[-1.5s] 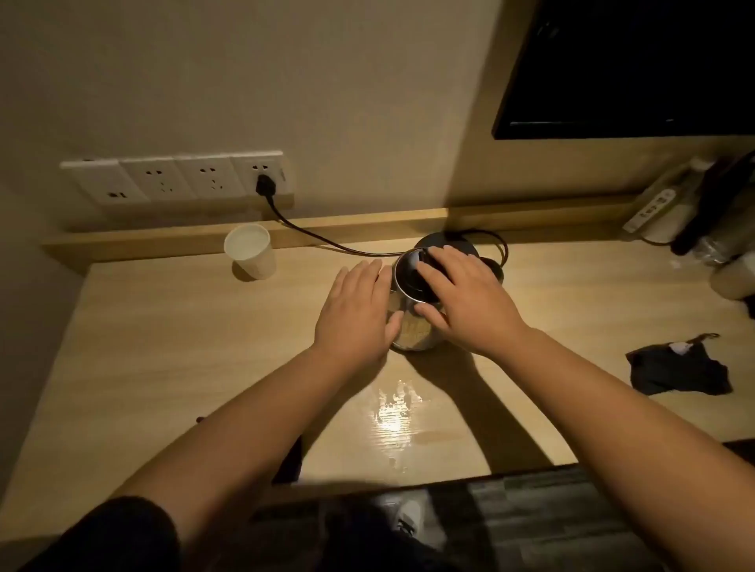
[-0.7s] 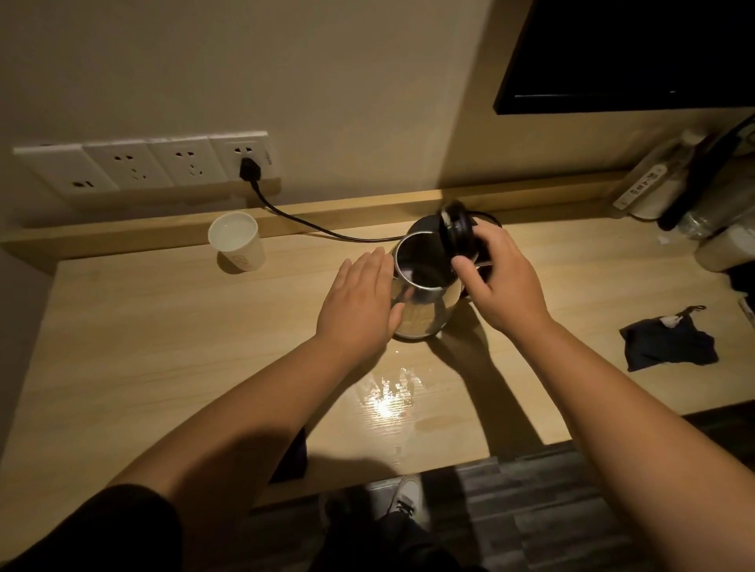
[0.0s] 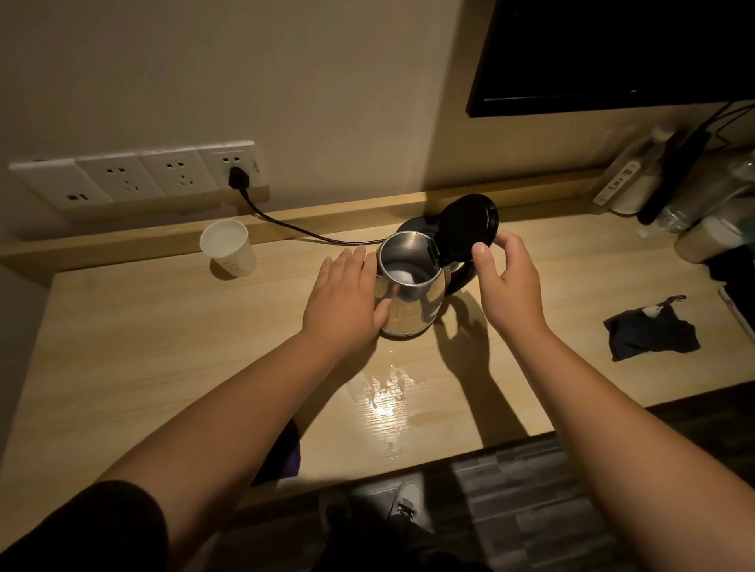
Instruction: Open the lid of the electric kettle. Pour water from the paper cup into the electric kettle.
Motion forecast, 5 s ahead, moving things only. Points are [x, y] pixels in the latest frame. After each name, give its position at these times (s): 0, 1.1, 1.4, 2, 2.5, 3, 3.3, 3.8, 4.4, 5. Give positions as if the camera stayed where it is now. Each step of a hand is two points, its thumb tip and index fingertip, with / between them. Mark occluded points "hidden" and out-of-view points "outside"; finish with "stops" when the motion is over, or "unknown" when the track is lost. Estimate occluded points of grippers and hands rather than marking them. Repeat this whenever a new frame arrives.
white paper cup: [228, 248] [228, 248] [228, 248] [224, 243] [230, 240] [294, 219] [337, 213] [371, 220] [377, 220] [378, 221]
left hand: [389, 292]/[373, 247] [242, 340]/[212, 310] [215, 307]/[184, 280] [250, 263]/[209, 237] [252, 249]/[216, 227] [305, 245]/[288, 197] [340, 242]/[336, 188] [366, 247]/[376, 195] [368, 245]/[385, 195] [365, 243]/[387, 196]
right hand: [477, 245]/[480, 232] [296, 350]/[300, 321] [281, 350]/[294, 322] [284, 346]/[308, 319] stops

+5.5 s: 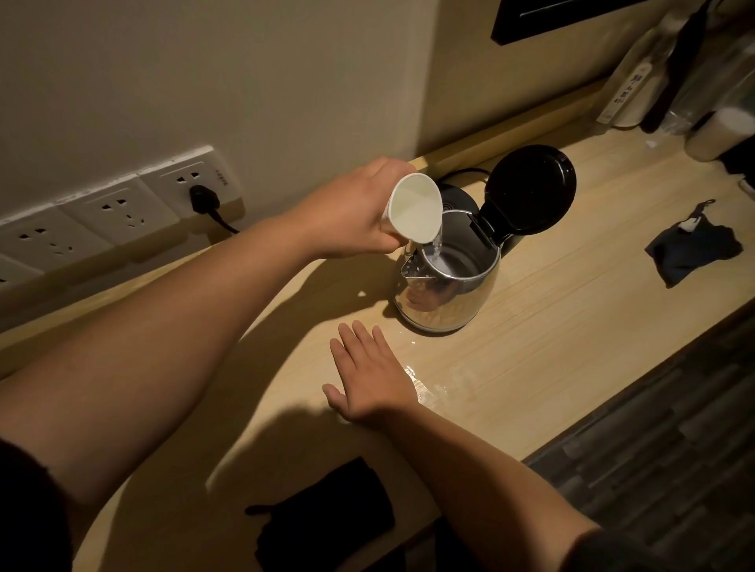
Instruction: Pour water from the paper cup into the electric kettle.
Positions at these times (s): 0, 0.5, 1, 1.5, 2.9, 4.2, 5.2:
white paper cup: [412, 210] [411, 209] [414, 209] [415, 210] [421, 212] [426, 215] [433, 216]
left hand: [400, 242]/[414, 173] [400, 242]/[415, 175] [401, 242]/[419, 176] [403, 241]/[423, 176] [405, 240]/[435, 178] [408, 238]/[447, 175] [417, 245]/[464, 174]

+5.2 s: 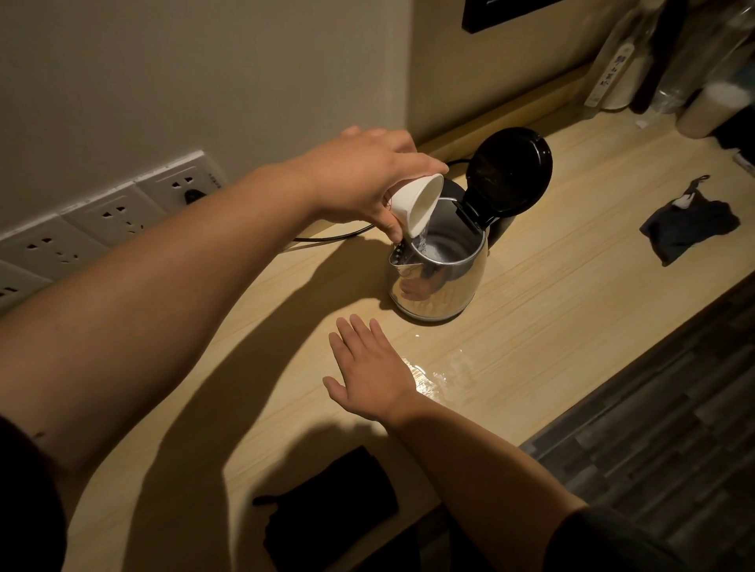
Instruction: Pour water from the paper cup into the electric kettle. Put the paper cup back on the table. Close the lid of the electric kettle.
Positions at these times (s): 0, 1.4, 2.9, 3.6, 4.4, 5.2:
white paper cup: [416, 204] [415, 191] [229, 302] [227, 275] stops
left hand: [403, 233]/[444, 161] [414, 235]/[428, 150] [217, 318]/[200, 289] [231, 300]/[203, 275] [242, 390]/[213, 351] [382, 366]/[356, 320]
right hand: [328, 378]/[337, 336] [328, 377]/[339, 337] [253, 270]/[240, 282] [243, 251]/[234, 260] [302, 361]/[303, 322] [448, 361]/[439, 317]

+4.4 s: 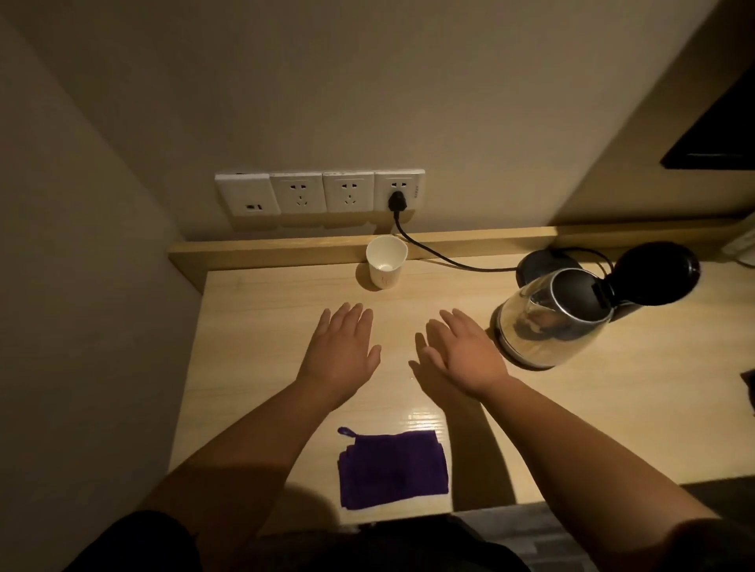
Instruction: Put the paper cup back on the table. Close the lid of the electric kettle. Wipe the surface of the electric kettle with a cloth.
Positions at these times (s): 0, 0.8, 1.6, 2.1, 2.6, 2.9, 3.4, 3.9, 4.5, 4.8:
stainless steel electric kettle with black lid: [552, 317] [552, 317] [552, 318] [553, 319] [541, 313] [538, 315] [535, 316] [535, 315] [536, 315] [551, 310]
left hand: [379, 341]/[368, 305] [498, 371]/[489, 330] [554, 331]/[554, 282] [548, 334]/[552, 284] [545, 336]/[548, 286] [543, 337]/[546, 287] [543, 338]/[544, 288] [542, 339]/[544, 288] [511, 361]/[493, 315] [464, 408]/[439, 366]
right hand: [427, 342]/[433, 316] [549, 392]/[549, 358] [717, 274]/[676, 264] [663, 261]/[625, 259] [576, 302]/[569, 285] [571, 309]/[565, 292] [570, 307]/[563, 290] [571, 308]/[561, 288] [574, 330]/[558, 297] [539, 387]/[517, 363]

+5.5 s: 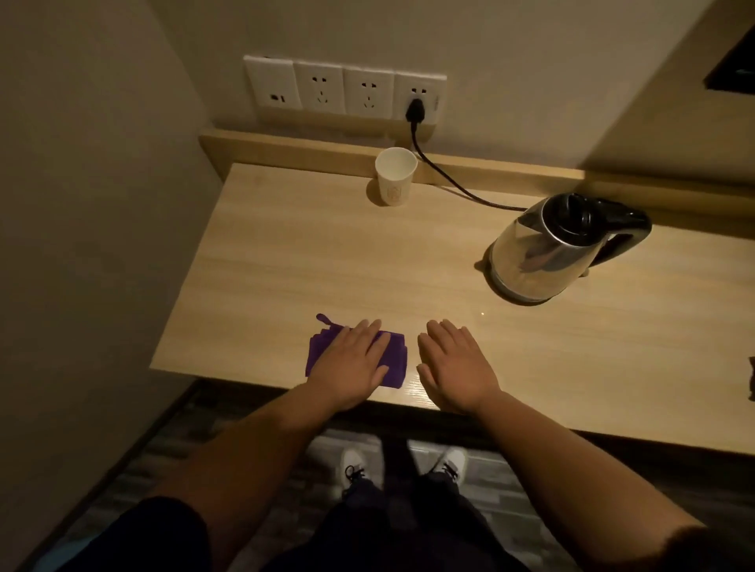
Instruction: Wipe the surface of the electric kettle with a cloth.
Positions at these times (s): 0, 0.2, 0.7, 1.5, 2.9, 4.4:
stainless steel electric kettle with black lid: [550, 249] [550, 249] [550, 249] [542, 249] [534, 260] [513, 267]
purple cloth: [356, 355] [355, 354] [358, 359] [443, 291] [526, 196] [494, 212]
left hand: [387, 364]/[386, 328] [389, 376]/[388, 336] [383, 357]/[379, 342] [444, 245]/[447, 264] [526, 198]/[517, 181] [482, 212]/[471, 210]
right hand: [421, 366]/[423, 341] [419, 365]/[425, 339] [419, 365]/[424, 336] [644, 180]/[650, 211] [570, 182]/[567, 153] [581, 197]/[579, 180]

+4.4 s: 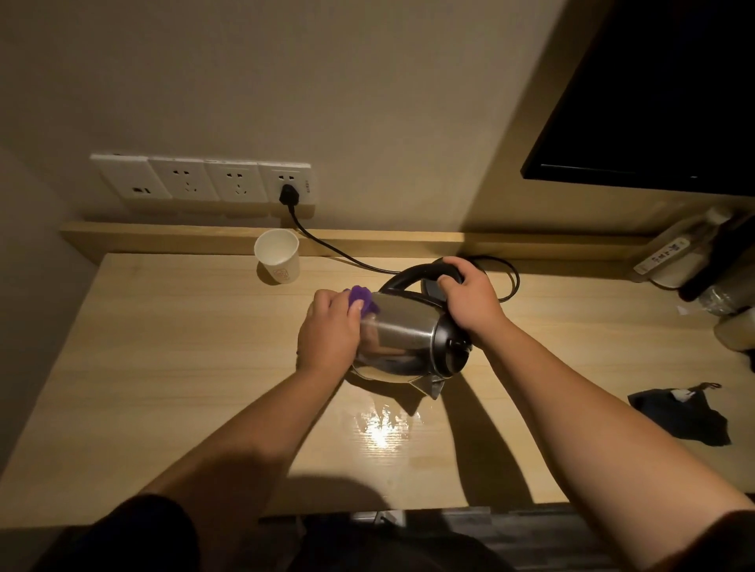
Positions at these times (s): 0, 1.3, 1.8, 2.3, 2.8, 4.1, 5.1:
stainless steel electric kettle with black lid: [408, 335] [409, 330] [403, 330] [408, 326] [405, 335] [397, 346] [407, 340]
purple cloth: [360, 302] [364, 314] [370, 335] [377, 356] [325, 323] [359, 300] [352, 355]
left hand: [354, 298]/[347, 294] [365, 329]/[357, 313] unknown
right hand: [444, 275]/[443, 255] [457, 293]/[458, 279] [458, 300]/[452, 297] [461, 304]/[458, 306] [447, 279]/[446, 262] [416, 278]/[410, 252] [451, 285]/[451, 268]

